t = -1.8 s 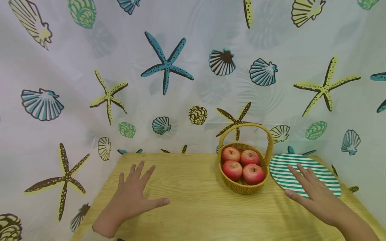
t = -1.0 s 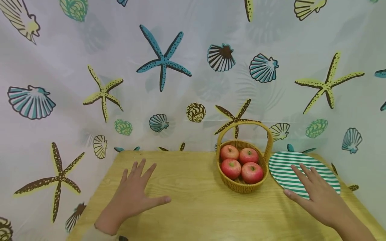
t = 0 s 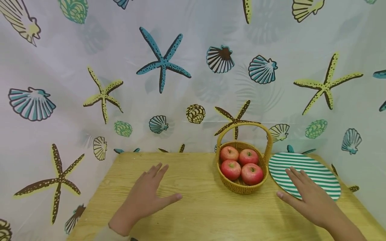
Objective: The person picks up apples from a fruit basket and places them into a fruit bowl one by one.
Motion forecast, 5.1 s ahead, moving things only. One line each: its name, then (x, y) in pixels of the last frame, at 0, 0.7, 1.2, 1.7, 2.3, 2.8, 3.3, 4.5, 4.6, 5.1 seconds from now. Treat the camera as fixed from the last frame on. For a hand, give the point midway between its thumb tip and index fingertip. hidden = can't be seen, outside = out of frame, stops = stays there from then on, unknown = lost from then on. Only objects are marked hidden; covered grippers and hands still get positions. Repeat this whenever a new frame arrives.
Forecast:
left hand: (177, 176) (195, 181) (216, 180) (228, 173) (230, 167) (230, 167) (230, 168) (228, 170) (228, 170) (225, 171)
right hand: (278, 177) (268, 178) (262, 176) (258, 175) (254, 170) stops

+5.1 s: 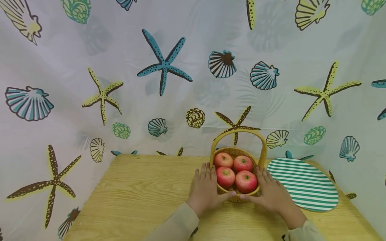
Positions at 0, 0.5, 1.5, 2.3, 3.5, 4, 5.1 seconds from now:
wicker basket with handle: (236, 176) (231, 178) (215, 185) (199, 188) (180, 194) stops
red apple: (246, 181) (241, 184) (226, 193) (211, 196) (191, 203) stops
left hand: (224, 176) (219, 178) (203, 188) (187, 192) (169, 199) (168, 199) (185, 214)
right hand: (247, 178) (243, 180) (228, 188) (213, 192) (195, 198) unknown

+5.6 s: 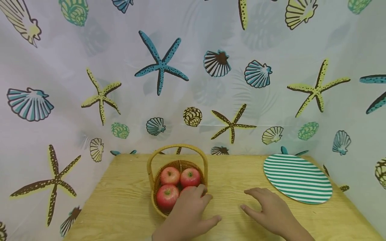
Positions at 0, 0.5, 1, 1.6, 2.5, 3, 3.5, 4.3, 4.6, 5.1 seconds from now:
green and white striped plate: (297, 179) (297, 179) (297, 179) (297, 179) (297, 179) (297, 177) (296, 177) (294, 181) (293, 182) (286, 183)
left hand: (215, 207) (238, 201) (254, 199) (260, 195) (265, 189) (277, 187) (279, 183) (280, 181) (279, 185) (272, 185)
right hand: (240, 195) (260, 189) (273, 187) (284, 181) (291, 177) (291, 181) (291, 182) (290, 186) (289, 187) (282, 187)

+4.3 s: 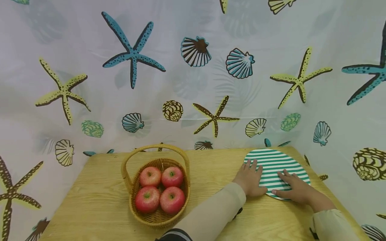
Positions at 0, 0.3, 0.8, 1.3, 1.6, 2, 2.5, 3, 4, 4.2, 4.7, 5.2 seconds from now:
green and white striped plate: (277, 175) (276, 175) (269, 177) (249, 176) (242, 177) (238, 182) (234, 189) (231, 194) (227, 196) stops
left hand: (263, 174) (262, 177) (256, 178) (239, 179) (232, 181) unknown
right hand: (273, 178) (272, 179) (265, 180) (247, 180) (241, 181) (236, 185) (233, 192) (229, 196) (225, 198) (223, 195) (219, 194) (205, 196)

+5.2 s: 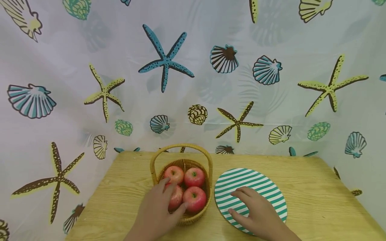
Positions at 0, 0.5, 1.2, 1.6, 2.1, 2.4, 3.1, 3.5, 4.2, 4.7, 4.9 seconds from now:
left hand: (184, 190) (173, 193) (171, 195) (171, 196) unknown
right hand: (228, 198) (218, 196) (210, 196) (205, 197) (201, 196) (199, 196) (195, 198) (193, 197) (189, 196) stops

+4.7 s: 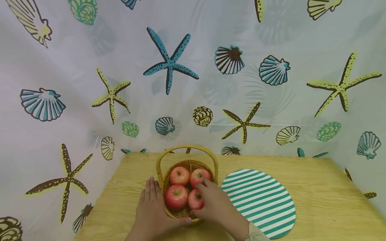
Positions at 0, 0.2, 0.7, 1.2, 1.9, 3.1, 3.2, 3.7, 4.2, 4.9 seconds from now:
red apple: (200, 200) (200, 200) (200, 200) (199, 198) (210, 197) (240, 195) (243, 194) (257, 187) (270, 183) (272, 184)
right hand: (194, 197) (194, 197) (195, 196) (195, 193) (204, 193) (231, 190) (234, 188) (248, 180) (263, 177) (265, 177)

